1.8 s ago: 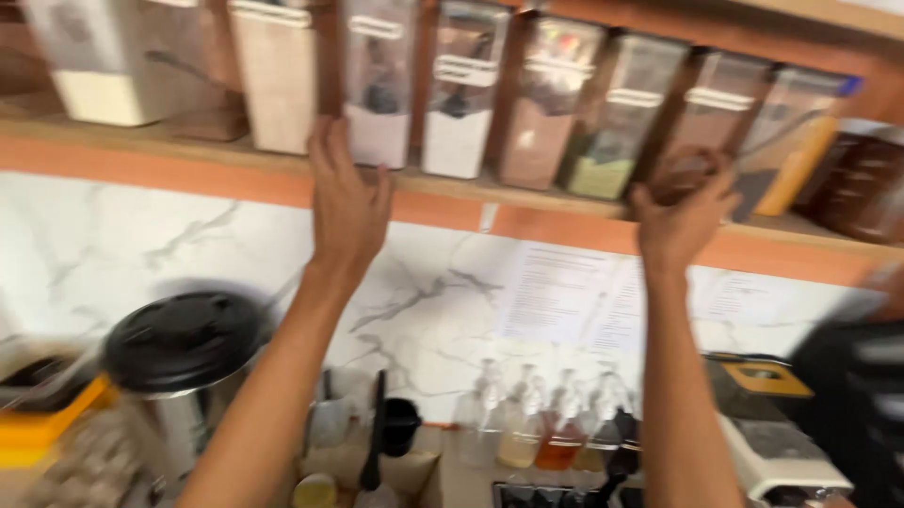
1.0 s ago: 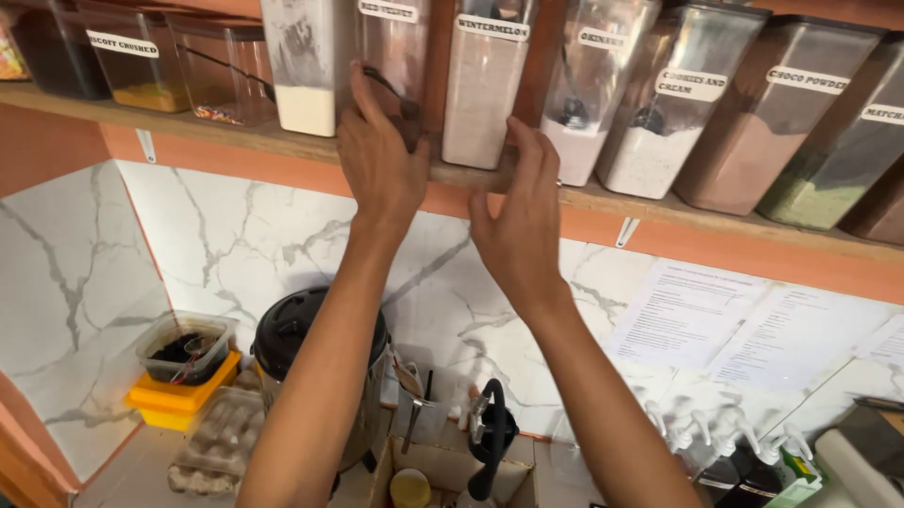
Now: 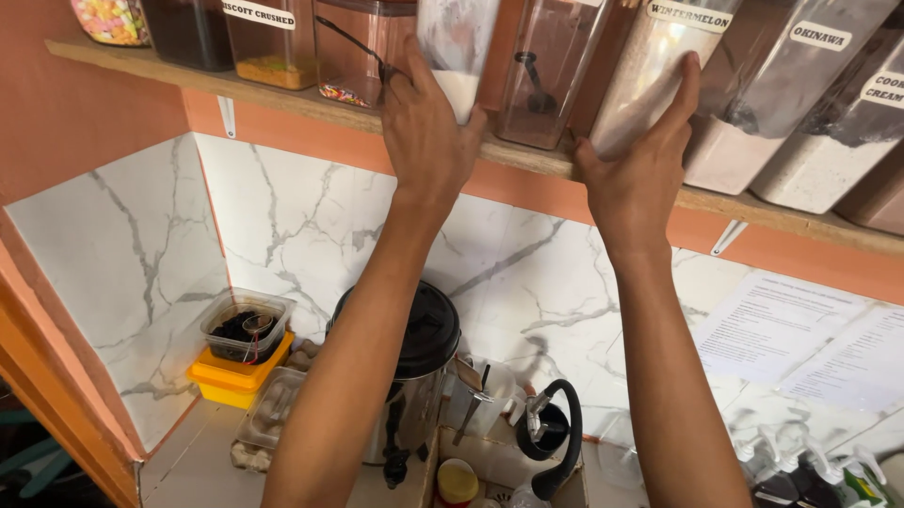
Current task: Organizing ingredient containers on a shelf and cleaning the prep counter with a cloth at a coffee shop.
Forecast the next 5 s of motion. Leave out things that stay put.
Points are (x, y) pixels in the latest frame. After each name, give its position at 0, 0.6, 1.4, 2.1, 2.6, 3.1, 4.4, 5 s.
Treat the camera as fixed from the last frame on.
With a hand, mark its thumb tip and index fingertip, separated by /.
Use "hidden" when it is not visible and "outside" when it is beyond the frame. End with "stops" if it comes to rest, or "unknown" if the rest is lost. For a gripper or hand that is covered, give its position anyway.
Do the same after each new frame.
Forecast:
clear container of white powder: (455, 54) (449, 58) (446, 74) (456, 80) stops
red velvet powder container: (551, 71) (547, 64) (523, 83) (539, 96) stops
wintermelon powder container: (655, 73) (647, 96) (647, 96) (647, 96) (665, 94) (651, 105) (619, 118) (619, 118)
okinawa powder container: (780, 93) (780, 93) (780, 93) (780, 93) (759, 122) (743, 132) (707, 136) (707, 136)
cookies and cream powder container: (845, 130) (845, 130) (845, 130) (845, 130) (845, 130) (845, 130) (850, 149) (816, 159)
choco powder container: (879, 198) (879, 198) (879, 198) (879, 198) (879, 198) (879, 198) outside outside
left hand: (476, 109)/(406, 35) (475, 117)/(409, 70) (474, 115)/(404, 60) (612, 166)/(599, 106) (662, 161)/(633, 53) (658, 161)/(631, 61) (844, 207)/(867, 115) (842, 206)/(854, 121)
right hand: (578, 145)/(695, 58) (488, 121)/(578, 29) (478, 121)/(566, 38) (685, 157)/(784, 109) (673, 165)/(822, 104) (672, 166)/(812, 108) (871, 212)/outside (854, 209)/outside

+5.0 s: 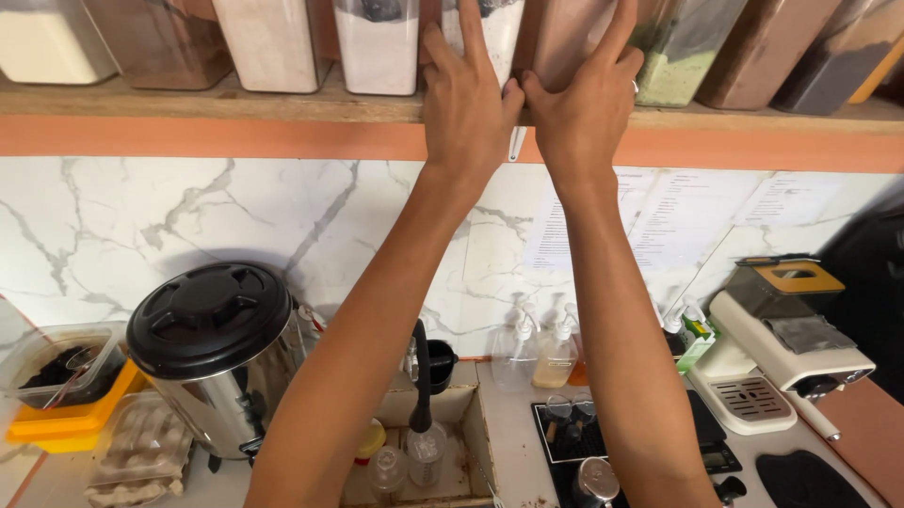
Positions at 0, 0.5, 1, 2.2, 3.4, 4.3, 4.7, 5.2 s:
cookies and cream powder container: (484, 40) (484, 40) (459, 33) stops
choco powder container: (572, 45) (572, 45) (553, 35) (553, 35) (553, 35) (553, 35) (553, 35) (548, 30)
green matcha powder container: (684, 54) (684, 54) (684, 54) (720, 28) (701, 40) (703, 42) (691, 37) (691, 37)
brown cocoa powder container: (766, 54) (766, 54) (766, 54) (802, 30) (776, 41) (784, 48) (774, 40) (774, 40)
clear container of black powder: (845, 59) (845, 59) (845, 59) (845, 59) (845, 59) (845, 59) (840, 39) (826, 45)
left hand: (513, 84)/outside (513, 85)/outside (513, 92)/outside (712, 97)/(691, 7) (703, 87)/outside (703, 80)/outside (645, 81)/outside (586, 67)/outside
right hand: (528, 85)/outside (527, 87)/outside (600, 100)/(676, 30) (735, 93)/(846, 20) (711, 91)/outside (715, 87)/(860, 6) (820, 88)/outside (776, 87)/outside

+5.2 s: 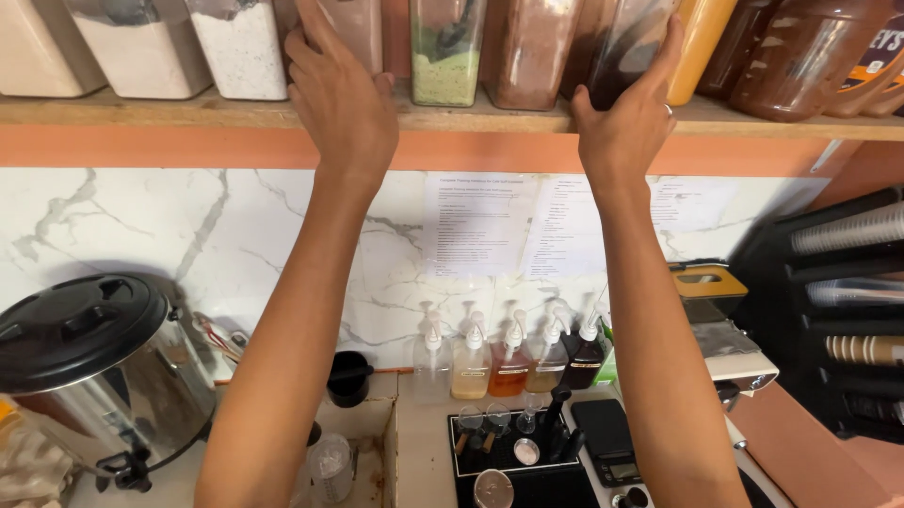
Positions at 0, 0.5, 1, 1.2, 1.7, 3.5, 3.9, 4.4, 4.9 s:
choco powder container: (347, 42) (359, 45) (368, 44) (368, 44) hidden hidden hidden hidden hidden
clear container of black powder: (633, 54) (636, 55) (654, 56) (660, 39) (660, 39) hidden hidden hidden hidden
yellow sauce squeeze bottle: (701, 49) (701, 49) (701, 49) (701, 49) (673, 28) hidden hidden hidden hidden
left hand: (373, 79)/outside (397, 85)/(319, 3) (557, 136)/(559, 71) (678, 134)/(701, 79) (693, 52)/outside (646, 244)/(633, 215) outside outside outside
right hand: (581, 96)/(678, 28) (590, 93)/(690, 24) (618, 80)/(729, 21) (739, 37)/(804, 4) (799, 74)/(891, 22) (793, 257)/(789, 243) outside outside outside

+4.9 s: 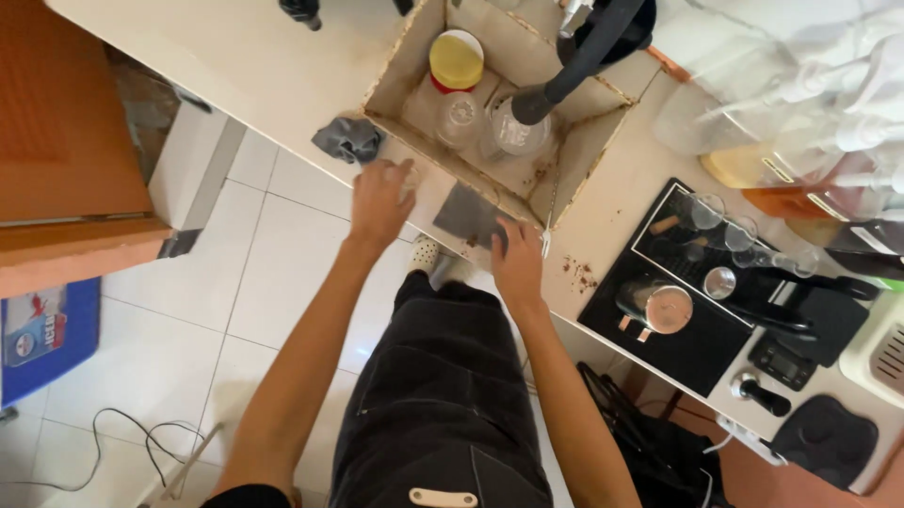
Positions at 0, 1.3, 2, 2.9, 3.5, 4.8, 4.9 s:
gray wiping cloth: (470, 216) (525, 191) (510, 116) (518, 104) (523, 100) (524, 121) (520, 112)
right hand: (497, 237)/(500, 218) (535, 198)/(535, 192) (522, 141)/(525, 131) (544, 131)/(543, 127) (573, 105)/(550, 106) (557, 120)/(538, 126) (546, 117)/(533, 128)

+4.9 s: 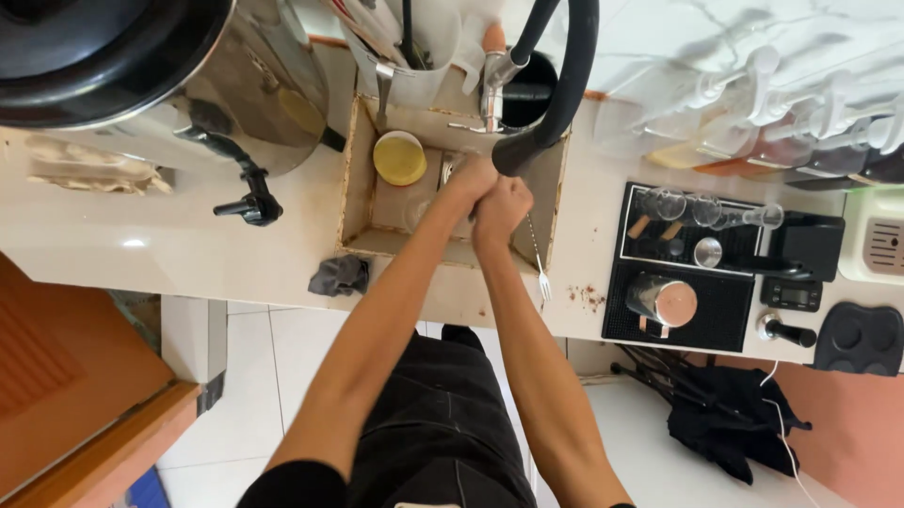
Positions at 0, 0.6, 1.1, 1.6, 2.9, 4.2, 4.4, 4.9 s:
gray wiping cloth: (483, 200) (496, 192) (477, 207) (480, 192) (495, 220) (484, 278) (479, 286) (504, 293)
left hand: (505, 159)/(496, 180) (476, 153)/(478, 164) (484, 167)/(489, 185) (464, 160)/(482, 183) (491, 226)/(494, 223) (461, 306)/(466, 286) (446, 345)/(449, 331) (496, 278)/(502, 268)
right hand: (501, 175)/(494, 189) (540, 167)/(520, 173) (492, 166)/(486, 180) (497, 170)/(485, 166) (508, 199)/(494, 202) (498, 312)/(500, 306) (483, 333)/(481, 326) (455, 307)/(461, 283)

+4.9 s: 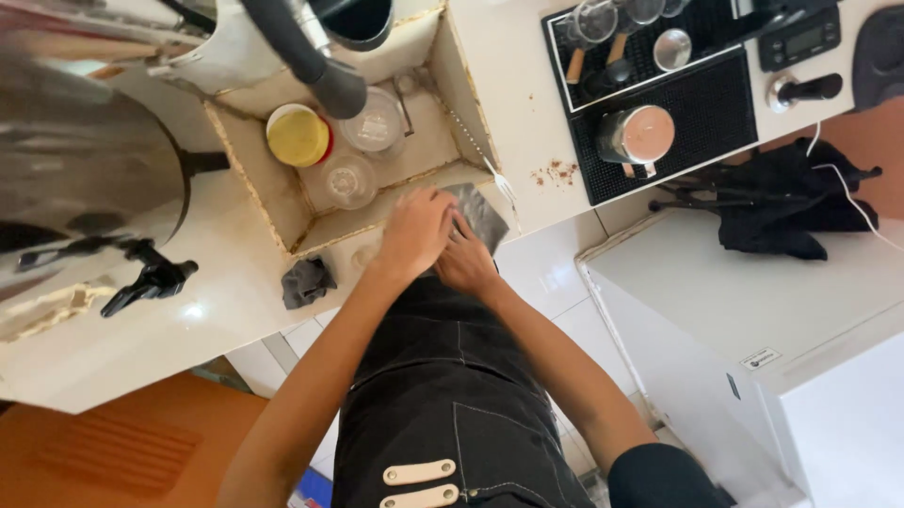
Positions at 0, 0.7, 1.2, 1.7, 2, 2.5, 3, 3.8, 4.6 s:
gray wiping cloth: (472, 220) (519, 224) (561, 199) (575, 182) (572, 170) (539, 124) (514, 76) (535, 172) (506, 58)
long twisted metal bar spoon: (475, 144) (479, 132) (463, 149) (462, 130) (460, 128) (457, 122) stops
left hand: (449, 213)/(451, 199) (499, 187)/(506, 183) (472, 212)/(478, 207) (471, 204)/(476, 201) (471, 207)/(476, 200) (472, 208)/(480, 188) (467, 206)/(474, 185) (465, 210)/(473, 188) (472, 204)/(480, 182)
right hand: (436, 254)/(431, 226) (501, 239)/(539, 215) (538, 203)/(567, 181) (546, 201)/(571, 170) (554, 189)/(560, 154) (518, 112)/(540, 76) (499, 66)/(494, 26) (535, 167)/(555, 129) (492, 47)/(519, 8)

